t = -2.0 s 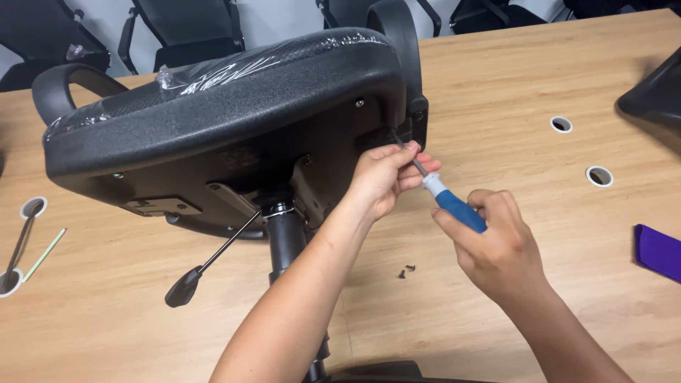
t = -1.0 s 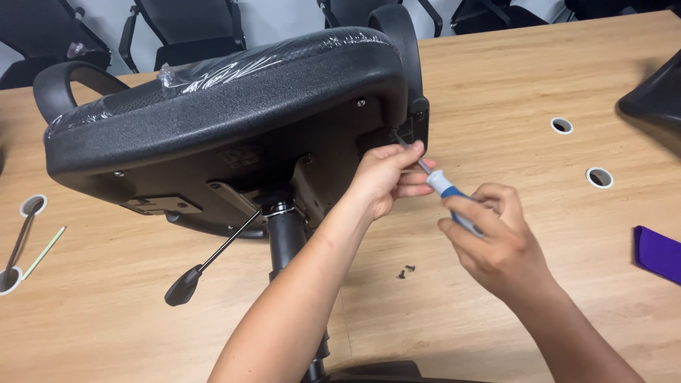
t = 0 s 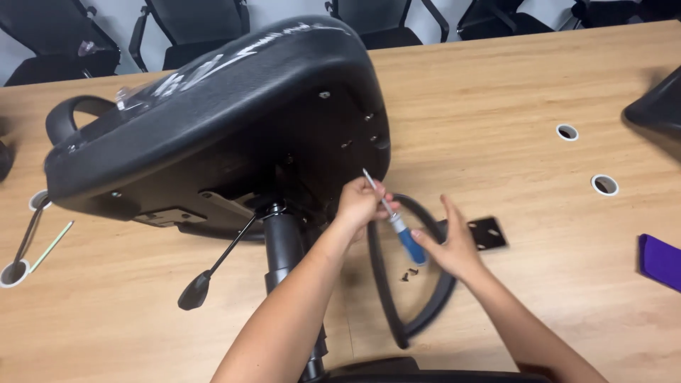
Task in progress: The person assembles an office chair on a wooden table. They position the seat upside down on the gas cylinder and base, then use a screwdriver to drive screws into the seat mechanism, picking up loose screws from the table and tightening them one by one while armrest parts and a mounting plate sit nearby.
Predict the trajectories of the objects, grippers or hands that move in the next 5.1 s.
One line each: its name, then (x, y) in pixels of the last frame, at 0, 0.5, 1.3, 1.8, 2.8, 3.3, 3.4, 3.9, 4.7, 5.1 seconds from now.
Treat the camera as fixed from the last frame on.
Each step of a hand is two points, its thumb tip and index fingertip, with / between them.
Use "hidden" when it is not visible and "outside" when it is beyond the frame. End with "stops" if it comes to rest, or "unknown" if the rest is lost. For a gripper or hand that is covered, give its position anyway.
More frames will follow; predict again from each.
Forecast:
blue and grey screwdriver: (396, 220) (387, 236) (390, 234) (388, 244) (438, 248) (453, 259) (470, 269) (577, 282) outside (672, 293)
black loop armrest with mounting plate: (420, 266) (460, 292) (460, 311) stops
left hand: (383, 183)/(385, 184) (383, 199)/(386, 204) (387, 198)/(389, 202) (394, 207)/(394, 212) (419, 215)/(426, 217) (473, 270)/(430, 244) (500, 264)/(456, 249) (600, 260)/(585, 277) (678, 275)/outside (655, 273)/(665, 280)
right hand: (416, 232)/(440, 197) (399, 298)/(409, 265) (421, 285)/(427, 275) (425, 277)/(427, 275) (427, 258)/(433, 240) (442, 283)/(444, 258) (460, 286)/(468, 263) (629, 310)/(618, 300) outside outside

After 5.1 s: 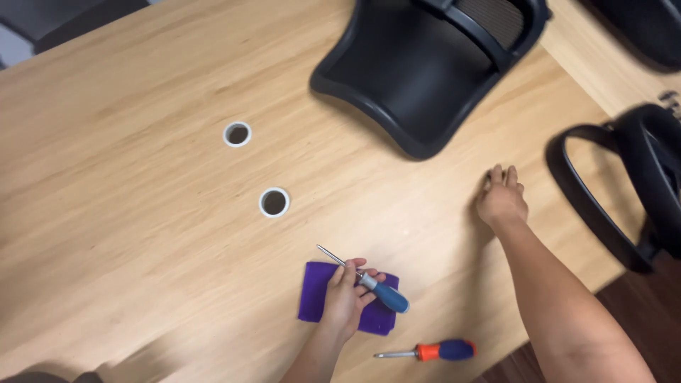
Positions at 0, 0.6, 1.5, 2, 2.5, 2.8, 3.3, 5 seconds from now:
blue and grey screwdriver: (366, 280) (217, 330) outside outside outside outside outside outside
black loop armrest with mounting plate: outside outside outside outside (106, 357) (160, 314) (128, 325) (128, 325)
small black screw: (497, 173) hidden hidden outside stops
left hand: (347, 263)/(364, 263) (190, 313)/(215, 300) outside outside outside outside outside unknown
right hand: (486, 190)/(496, 171) (266, 277)/(268, 272) (102, 347)/(111, 340) (73, 382)/(89, 377) (93, 382)/(107, 342) (145, 345)/(148, 314) outside outside

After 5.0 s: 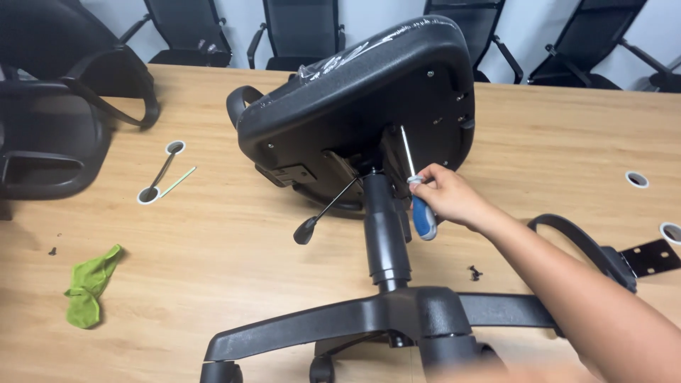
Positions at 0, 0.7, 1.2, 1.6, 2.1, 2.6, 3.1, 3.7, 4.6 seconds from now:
blue and grey screwdriver: (415, 186) (425, 177) (424, 172) (418, 178) (420, 179) (417, 181) (411, 180) stops
left hand: outside (356, 164)/(344, 156) (374, 177)/(366, 174) (373, 182)/(372, 177) (381, 169)/(378, 166) (404, 159)/(415, 164) (397, 157)/(407, 161) (398, 157)/(409, 159) (402, 155)/(404, 164)
right hand: (412, 186)/(416, 186) (425, 169)/(416, 180) (426, 170)/(413, 178) (422, 178)/(407, 186) (427, 178)/(409, 187) (424, 176)/(406, 187) (417, 183)/(396, 190) (420, 187)/(401, 196) (420, 184)/(408, 190)

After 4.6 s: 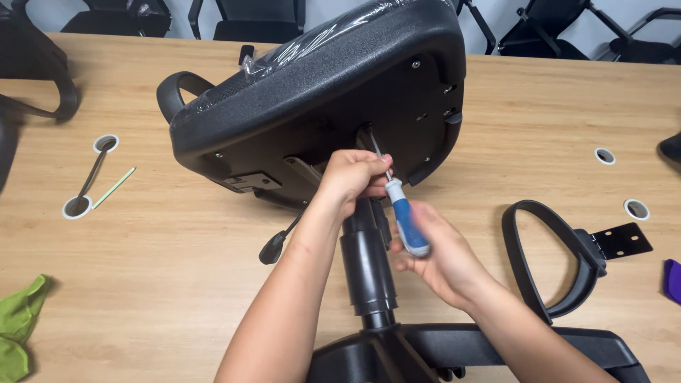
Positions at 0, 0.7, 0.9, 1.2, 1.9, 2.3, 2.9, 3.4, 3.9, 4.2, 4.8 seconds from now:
blue and grey screwdriver: (396, 191) (385, 190) (384, 191) (392, 193) (415, 180) (408, 185) (396, 185) (379, 192) (376, 191) (377, 192) (371, 187)
left hand: (388, 157)/(389, 166) (372, 154)/(382, 149) (374, 150)/(386, 153) (385, 151)/(385, 159) (390, 140)/(389, 154) (376, 141)/(386, 143) (380, 147)/(386, 146) (375, 150)/(378, 149) (368, 145)/(374, 143) (372, 146)/(374, 146) (372, 138)/(372, 144)
right hand: (416, 203)/(398, 206) (410, 210)/(383, 210) (401, 213)/(386, 218) (402, 213)/(397, 211) (406, 221)/(425, 193) (427, 190)/(406, 199) (423, 189)/(398, 199) (403, 194)/(383, 200) (390, 211)/(372, 217) (382, 212)/(370, 219) (386, 205)/(363, 213)

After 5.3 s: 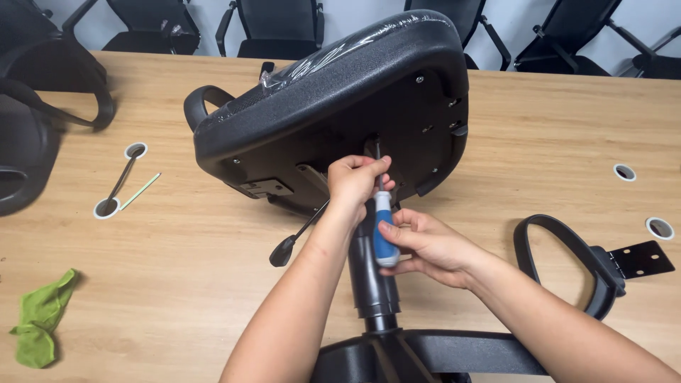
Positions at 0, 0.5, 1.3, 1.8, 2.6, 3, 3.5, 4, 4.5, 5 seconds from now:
blue and grey screwdriver: (383, 201) (386, 202) (371, 208) (382, 216) (378, 229) (380, 227) (400, 247) (397, 260) (420, 254) (419, 251)
small black screw: (378, 141) (378, 141) (377, 143) (378, 145) (384, 143) (380, 147) (450, 210) (465, 225) (483, 244) (504, 266)
left hand: (386, 158)/(376, 161) (385, 157)/(378, 167) (376, 166)/(378, 163) (376, 172)/(375, 171) (370, 179)/(378, 184) (368, 177)/(377, 183) (392, 186)/(400, 201) (422, 230)/(416, 234) (417, 216)/(414, 225) (416, 221)/(414, 225)
right hand: (383, 222)/(380, 230) (386, 220)/(375, 234) (408, 185)/(391, 209) (381, 140)/(373, 156) (388, 142)/(378, 146) (383, 144)/(387, 141) (447, 207)/(451, 208) (450, 273)/(450, 271) (438, 269)/(422, 276) (432, 260)/(415, 257)

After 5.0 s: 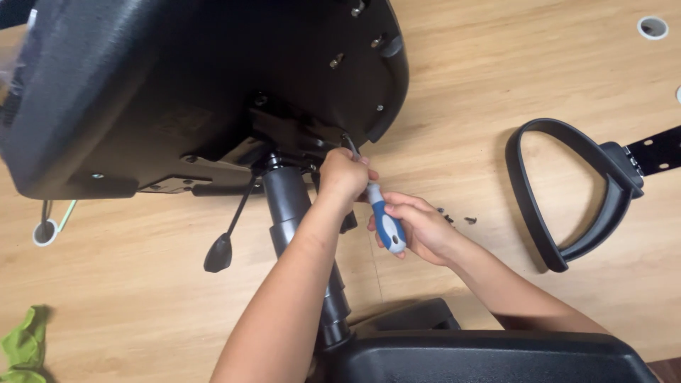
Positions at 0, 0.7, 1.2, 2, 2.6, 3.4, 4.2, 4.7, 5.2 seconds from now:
right hand: (389, 204)/(371, 203) (394, 210)/(373, 202) (386, 213)/(357, 214) (380, 211)/(369, 219) (391, 212)/(361, 215) (404, 203)/(383, 195) (382, 218)/(379, 211) (391, 216)/(374, 211) (392, 206)/(362, 212)

